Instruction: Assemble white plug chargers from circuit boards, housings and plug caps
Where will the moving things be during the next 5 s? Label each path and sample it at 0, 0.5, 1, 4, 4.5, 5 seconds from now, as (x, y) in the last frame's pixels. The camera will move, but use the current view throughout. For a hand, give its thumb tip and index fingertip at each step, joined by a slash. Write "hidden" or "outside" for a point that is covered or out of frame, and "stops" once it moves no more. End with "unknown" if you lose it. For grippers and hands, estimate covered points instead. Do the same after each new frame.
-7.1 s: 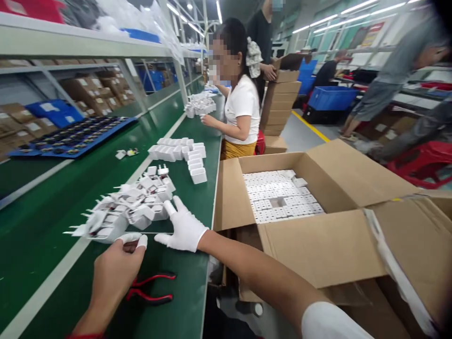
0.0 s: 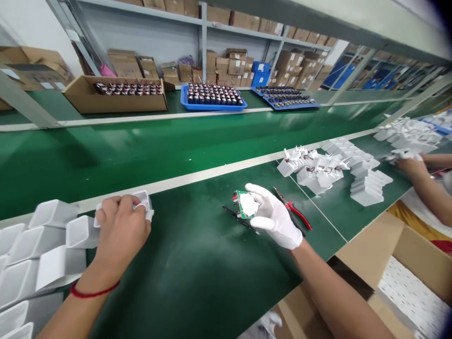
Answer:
green circuit board with plug cap: (247, 204) (228, 223) (180, 239) hidden hidden (201, 229)
white charger housing: (142, 203) (205, 227) (198, 237) hidden hidden (206, 245)
left hand: (147, 214)/(146, 220) (204, 243)/(191, 211) (199, 250)/(198, 219) unknown
right hand: (249, 221)/(247, 187) (240, 239)/(241, 204) (201, 244)/(193, 222) unknown

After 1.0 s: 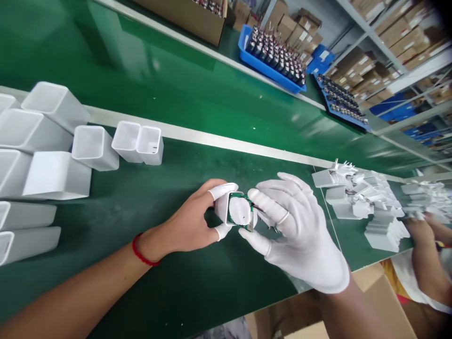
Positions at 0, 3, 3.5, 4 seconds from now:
white charger housing: (224, 207) hidden hidden (235, 222)

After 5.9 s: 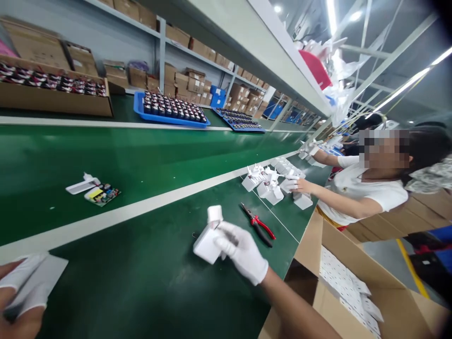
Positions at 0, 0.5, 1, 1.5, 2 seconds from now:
green circuit board with plug cap: (213, 224) (299, 199) (290, 196) (278, 201) (278, 201)
white charger housing: (207, 246) (292, 208) (286, 206) (274, 214) (274, 214)
green circuit board with plug cap: (99, 193) (99, 193) (99, 193) (136, 184) (28, 266)
white charger housing: hidden hidden (87, 273) (107, 276) (111, 291)
right hand: (214, 240)/(210, 227) (296, 204)/(299, 204) (291, 194)/(294, 193) (157, 190)/(161, 170) (168, 199)/(166, 192)

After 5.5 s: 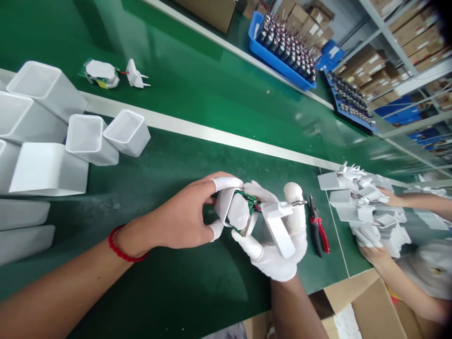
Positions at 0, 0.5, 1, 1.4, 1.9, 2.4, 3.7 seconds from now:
green circuit board with plug cap: hidden hidden (239, 199) (236, 195) (238, 196) (245, 197) (251, 210)
white charger housing: (225, 204) (226, 205) (232, 194) (228, 205) (230, 204) (235, 206) (228, 221)
left hand: (219, 223)/(246, 188) (217, 222)/(248, 189) (232, 220)/(242, 182) (229, 208)/(220, 214) (230, 207)/(234, 208) (238, 206)/(234, 208) (196, 160)/(192, 187)

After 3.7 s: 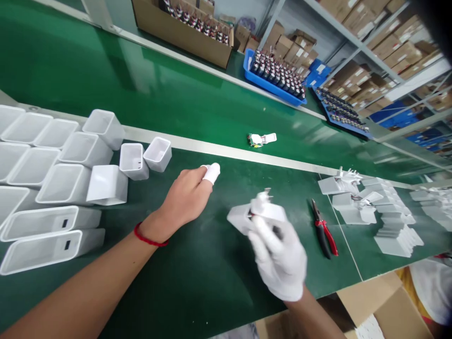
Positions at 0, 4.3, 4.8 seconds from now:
green circuit board with plug cap: (256, 140) (322, 241) (349, 196)
left hand: (214, 170)/(211, 192) (259, 220)/(238, 204) unknown
right hand: (249, 231)/(247, 213) (335, 261)/(306, 225) (372, 203)/(344, 190)

